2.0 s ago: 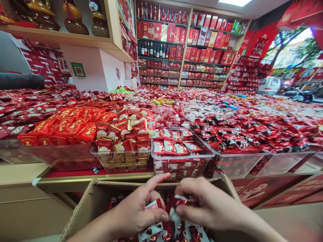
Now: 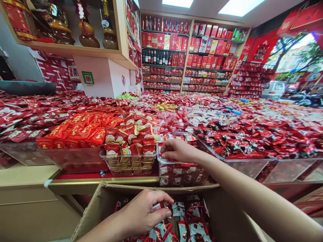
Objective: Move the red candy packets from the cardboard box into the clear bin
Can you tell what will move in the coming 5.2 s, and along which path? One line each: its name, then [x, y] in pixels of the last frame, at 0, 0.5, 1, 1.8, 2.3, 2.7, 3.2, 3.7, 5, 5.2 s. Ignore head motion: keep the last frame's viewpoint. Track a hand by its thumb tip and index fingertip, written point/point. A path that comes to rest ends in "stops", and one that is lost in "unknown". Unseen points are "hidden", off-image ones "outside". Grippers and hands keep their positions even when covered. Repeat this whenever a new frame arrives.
red and white candy packet: [157, 207] [157, 203] [160, 196] [167, 193] [163, 192] [181, 176] [183, 152] [183, 153] [189, 154] [189, 154]
left hand: [169, 212]/[175, 205] [159, 179]/[162, 172] [157, 176]/[157, 167] [158, 179]/[161, 168] [164, 189]/[157, 165] [165, 195]/[163, 173] [164, 197]/[170, 189] [165, 201]/[173, 196] outside [157, 237]/[170, 219]
right hand: [162, 156]/[162, 155] [168, 143]/[170, 147] [164, 186]/[168, 190] [180, 195]/[173, 194] [170, 190]/[170, 178] [191, 165]/[189, 163] [185, 155]/[186, 158] [186, 157]/[189, 161] unknown

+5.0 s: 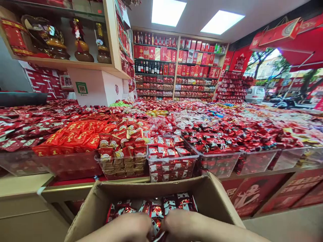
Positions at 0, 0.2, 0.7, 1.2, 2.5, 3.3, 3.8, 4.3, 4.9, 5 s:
red and white candy packet: hidden [162, 199] [167, 198] [167, 203] [180, 152] stops
left hand: outside [147, 227]/[159, 212] [170, 203]/[172, 202] [171, 209]/[166, 205] [162, 210]/[165, 211] outside outside/[152, 238] [161, 226]/[163, 220] [165, 195]/[166, 187] [161, 191]/[161, 179]

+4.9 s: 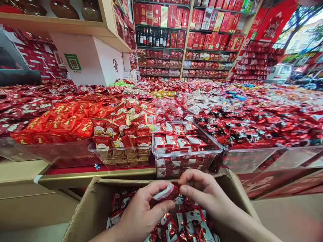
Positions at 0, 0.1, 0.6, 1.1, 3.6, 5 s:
red and white candy packet: [166, 193] [168, 187] [168, 194] [206, 128] [193, 139] hidden
left hand: [176, 201]/[176, 188] [170, 196]/[169, 177] [168, 191]/[165, 176] [166, 191]/[168, 183] [150, 228]/[151, 225] [154, 153]/[154, 157]
right hand: [180, 187]/[181, 187] [185, 192]/[182, 193] [179, 196]/[175, 173] [221, 126]/[219, 125] unknown

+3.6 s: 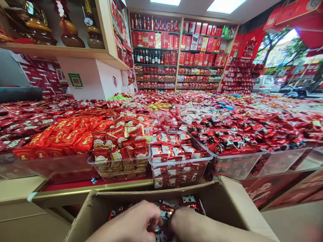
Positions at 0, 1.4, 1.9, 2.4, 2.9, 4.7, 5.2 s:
red and white candy packet: hidden [162, 150] [172, 135] [169, 137] hidden hidden hidden
red and white candy packet: hidden [149, 183] [141, 179] [138, 176] [130, 179] hidden hidden
left hand: outside/[150, 239] [151, 162]/[150, 166] [146, 159]/[146, 163] [137, 155]/[144, 158] [112, 154]/[127, 163] unknown

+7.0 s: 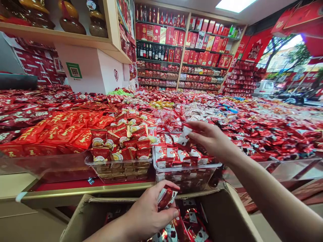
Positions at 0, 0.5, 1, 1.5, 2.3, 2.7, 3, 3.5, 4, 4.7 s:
red and white candy packet: [184, 138] [183, 148] [182, 154] [181, 154] [181, 154] [181, 154] [181, 154] [181, 154] [181, 154] hidden
red and white candy packet: [167, 197] [166, 206] [166, 210] [168, 210] [156, 187] [148, 180] [148, 182] [149, 183] [150, 184] [158, 185]
red and white candy packet: hidden hidden hidden hidden [172, 215] [170, 208] [177, 201] [195, 151] [194, 152] [193, 154]
left hand: [177, 213]/[179, 194] [173, 224]/[180, 203] [173, 224]/[181, 204] [173, 225]/[183, 205] [173, 196]/[167, 190] [167, 183]/[162, 182] [161, 183]/[160, 176] [156, 184]/[161, 175] [157, 184]/[162, 175] [166, 191]/[154, 158]
right hand: [187, 137]/[185, 129] [183, 143]/[181, 137] [183, 148]/[183, 149] [183, 152]/[182, 151] [185, 149]/[182, 150] [175, 206]/[176, 189] [189, 196]/[189, 191] [201, 146]/[198, 150] [195, 146]/[196, 150] [164, 173]/[168, 169]

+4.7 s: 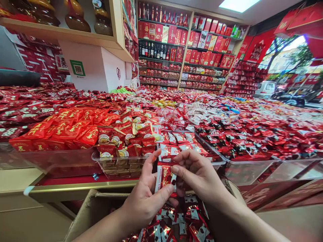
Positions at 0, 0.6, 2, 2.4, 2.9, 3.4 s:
red and white candy packet: [166, 178] [165, 174] [174, 152] [175, 150] [175, 150] hidden
left hand: [173, 185]/[161, 154] [157, 185]/[153, 159] [164, 171]/[169, 155] [164, 172]/[167, 153] [162, 174]/[168, 154] [188, 161]/[192, 151]
right hand: [172, 167]/[174, 164] [178, 174]/[181, 160] [176, 154]/[178, 154] [185, 144]/[184, 146] [183, 154]/[179, 148] [194, 151]/[186, 149]

